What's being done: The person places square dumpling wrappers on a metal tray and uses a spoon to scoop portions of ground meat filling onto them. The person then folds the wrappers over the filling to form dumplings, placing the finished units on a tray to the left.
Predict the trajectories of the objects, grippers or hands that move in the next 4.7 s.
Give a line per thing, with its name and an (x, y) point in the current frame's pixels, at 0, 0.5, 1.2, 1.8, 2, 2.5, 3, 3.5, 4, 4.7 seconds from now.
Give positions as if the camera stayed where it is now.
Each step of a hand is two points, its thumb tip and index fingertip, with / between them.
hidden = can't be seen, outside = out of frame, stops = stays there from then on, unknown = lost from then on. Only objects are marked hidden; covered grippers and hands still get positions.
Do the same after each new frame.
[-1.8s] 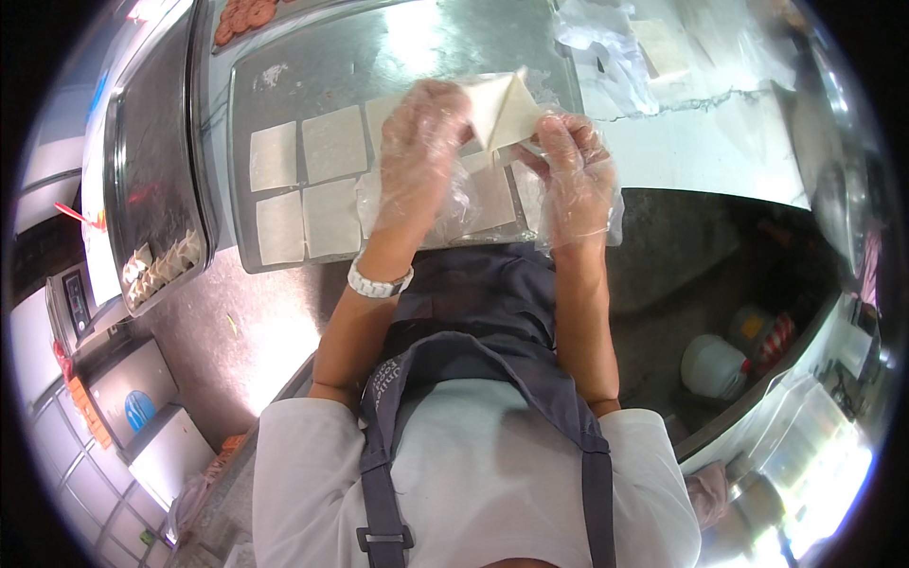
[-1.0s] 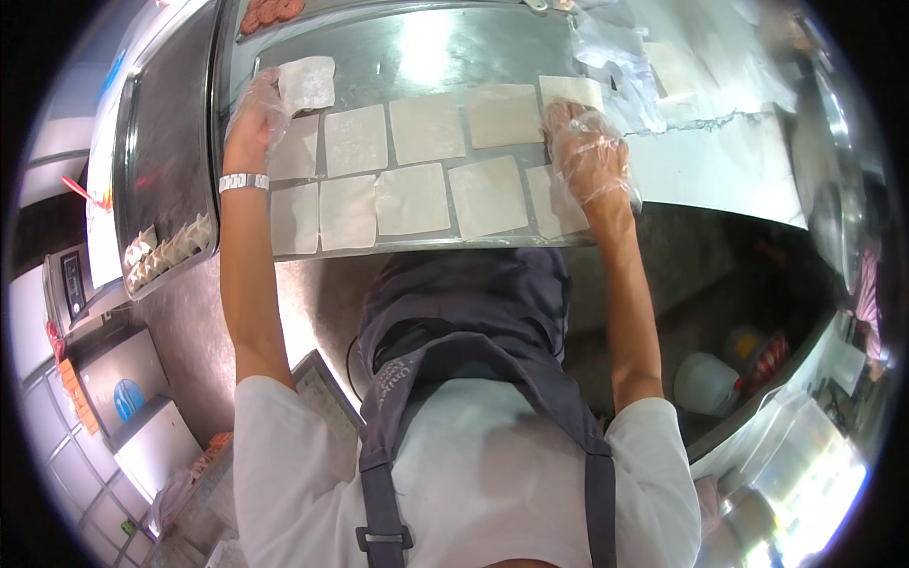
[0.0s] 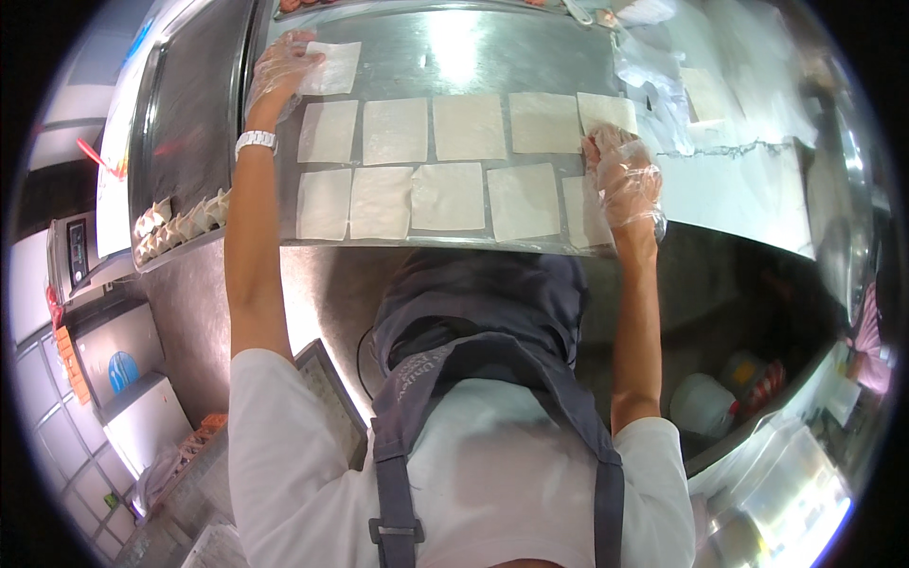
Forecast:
left hand: (318, 57)/(306, 38) (561, 148)/(570, 103) (527, 106)/(526, 76) (542, 110)/(535, 95) (522, 113)/(523, 93) (529, 114)/(530, 94) (512, 102)/(500, 72) (460, 118)/(454, 93) (452, 105)/(456, 78) (461, 122)/(458, 90)
right hand: (589, 141)/(601, 143) (598, 151)/(599, 139) (600, 157)/(599, 149) (597, 156)/(596, 149) (597, 157)/(596, 150) (594, 166)/(594, 152) (589, 163)/(590, 156) (562, 156)/(566, 149) (592, 170)/(598, 164) (604, 165)/(610, 156)

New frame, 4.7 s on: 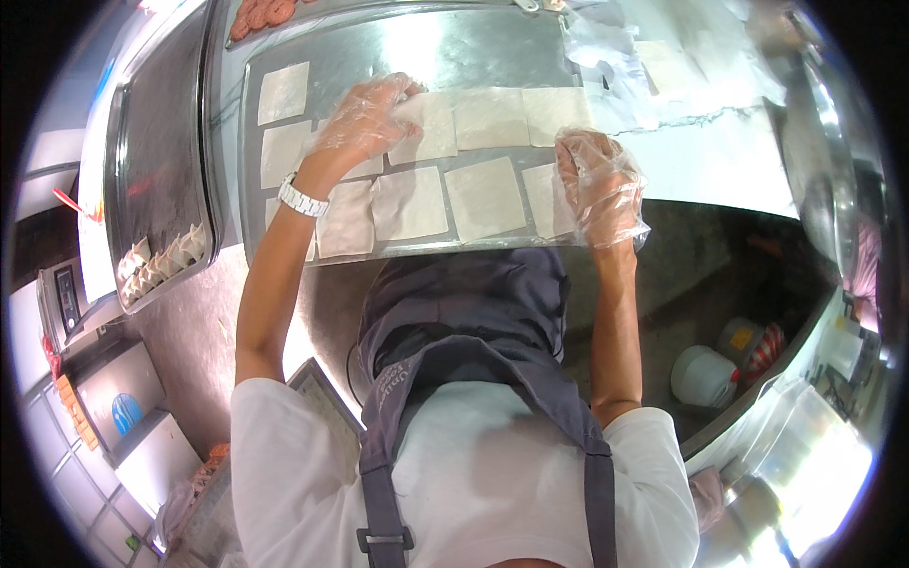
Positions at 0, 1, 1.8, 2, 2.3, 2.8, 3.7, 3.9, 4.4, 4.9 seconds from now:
square dumpling wrapper: hidden hidden hidden hidden hidden (689, 7) (555, 114) (530, 110) (508, 121) (493, 126)
left hand: (416, 127)/(409, 96) (650, 98)/(663, 92) (642, 70)/(660, 77) (651, 78)/(660, 70) (664, 75)/(667, 67) outside (543, 138)/(538, 126) (528, 136)/(520, 130) (501, 125)/(498, 117) (487, 139)/(484, 127)
right hand: (564, 151)/(568, 141) (698, 129)/(696, 119) (691, 132)/(684, 122) (689, 133)/(685, 123) (692, 135)/(688, 125) (692, 131)/(688, 122) (562, 136)/(564, 119) (540, 139)/(545, 121) (519, 142)/(517, 129) (512, 136)/(510, 131)

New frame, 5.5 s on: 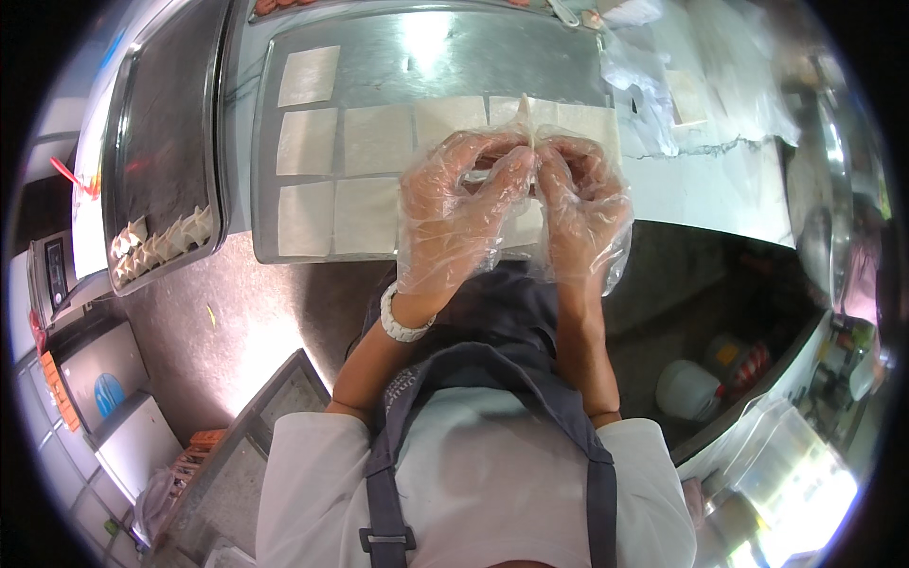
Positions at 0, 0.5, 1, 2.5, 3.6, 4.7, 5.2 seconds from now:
square dumpling wrapper: (527, 131) (481, 123) (409, 45) (369, 70) stops
square dumpling wrapper: hidden (420, 132) (265, 202) (406, 136) (452, 154) (453, 159) (452, 161)
left hand: (527, 162)/(517, 144) (392, 137)/(394, 128) (223, 229)/(235, 211) (388, 133)/(401, 131) (442, 143)/(441, 143) (443, 156)/(437, 148) (446, 170)/(437, 151)
right hand: (538, 155)/(542, 147) (527, 108)/(518, 104) (432, 7)/(432, 8) (415, 149)/(420, 127) (454, 163)/(455, 140) (464, 176)/(448, 143) (462, 189)/(439, 148)

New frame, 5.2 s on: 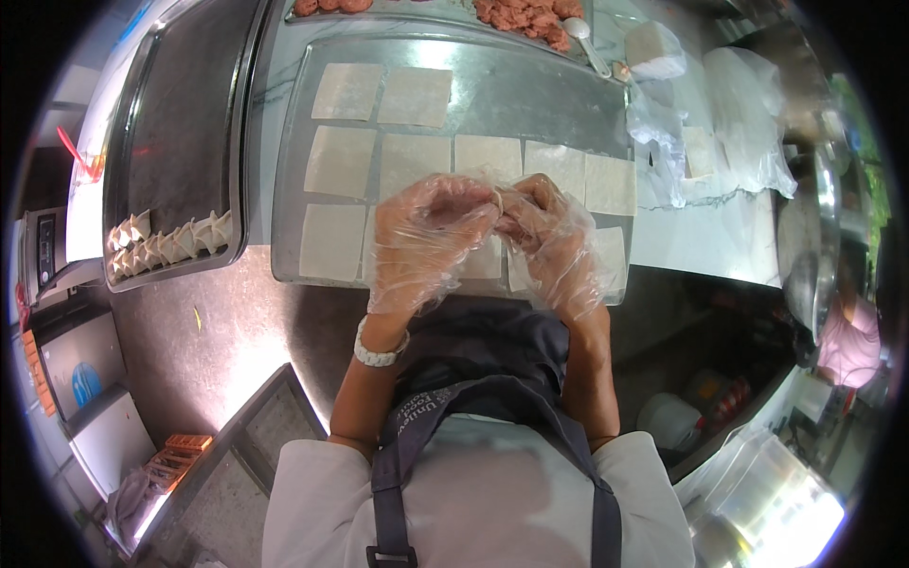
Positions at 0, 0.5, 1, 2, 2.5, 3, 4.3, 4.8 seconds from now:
square dumpling wrapper: (497, 204) (495, 204) (494, 202) (506, 201) (501, 204) (499, 205) (476, 189) (463, 137)
square dumpling wrapper: hidden hidden hidden hidden hidden hidden (512, 191) (585, 151)
left hand: (493, 213)/(484, 193) (489, 213)/(482, 195) (490, 207)/(483, 194) (498, 213)/(494, 191) (494, 212)/(490, 191) (493, 210)/(487, 191) (461, 189)/(457, 173) (415, 104)/(417, 99)
right hand: (501, 231)/(487, 190) (499, 241)/(483, 183) (498, 220)/(492, 192) (515, 199)/(513, 194) (509, 201)/(508, 196) (511, 199)/(505, 198) (539, 185)/(535, 183) (625, 126)/(619, 124)

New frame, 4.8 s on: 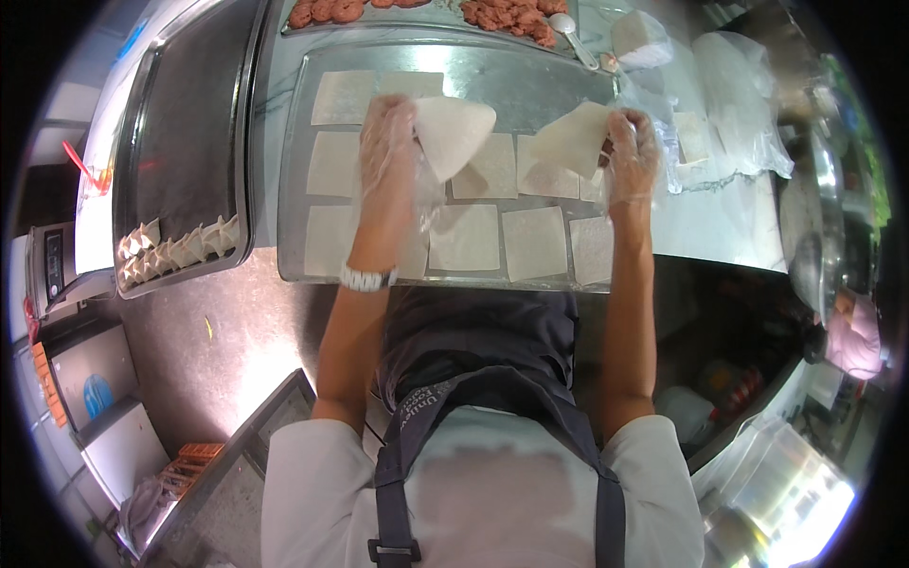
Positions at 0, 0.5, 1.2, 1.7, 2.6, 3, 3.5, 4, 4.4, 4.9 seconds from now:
square dumpling wrapper: (452, 135) (477, 107) (493, 100) (479, 93) hidden hidden hidden hidden hidden hidden
square dumpling wrapper: (571, 139) (547, 105) (545, 104) (580, 122) stops
left hand: (405, 107)/(407, 102) (459, 82)/(450, 64) (473, 87)/(472, 59) (572, 102)/(588, 94) (661, 141)/(675, 141) (665, 135)/(677, 138) (664, 137)/(674, 133) (663, 136)/(669, 137) (668, 138)/(678, 143) (660, 136)/(673, 137)
right hand: (610, 113)/(606, 112) (572, 82)/(578, 85) (560, 101)/(563, 70) (685, 142)/(684, 136) (705, 196)/(699, 189) stops

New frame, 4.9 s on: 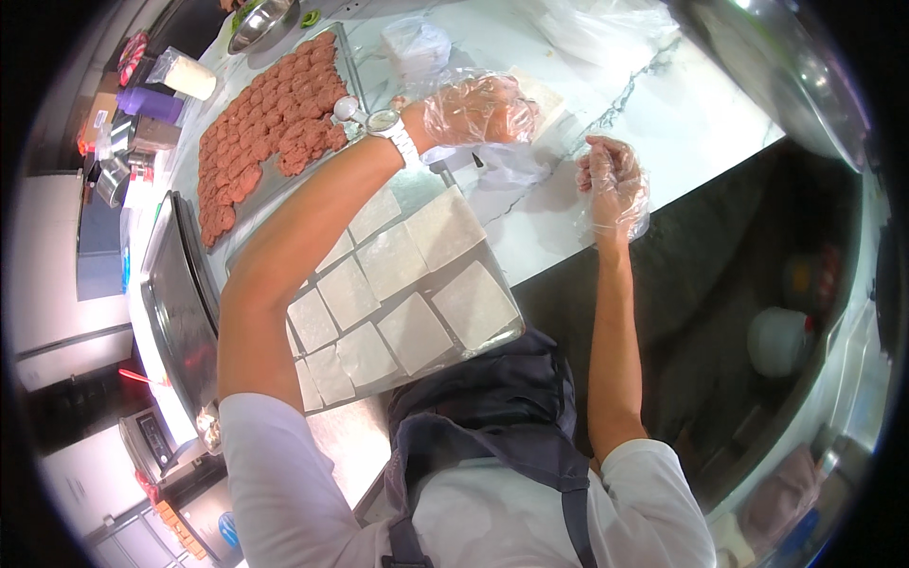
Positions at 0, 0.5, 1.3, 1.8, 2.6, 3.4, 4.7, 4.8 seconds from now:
square dumpling wrapper: hidden (524, 86) (538, 89) (541, 89) (547, 73) (650, 137) (435, 160) (433, 157)
square dumpling wrapper: hidden (518, 83) (530, 87) (533, 88) (539, 67) (467, 29) (522, 100) (522, 100)
left hand: (506, 121)/(520, 111) (515, 79)/(509, 74) (539, 73)/(531, 69) (544, 78)/(531, 76) (549, 73)/(540, 68) (446, 27)/(437, 15) (347, 240)/(350, 225) (373, 231)/(372, 208)
right hand: (598, 149)/(590, 143) (591, 145)/(584, 138) (546, 81)/(553, 79) (555, 84)/(555, 86) (546, 70)/(553, 73) (677, 129)/(678, 132) (439, 132)/(446, 124) (435, 131)/(440, 122)

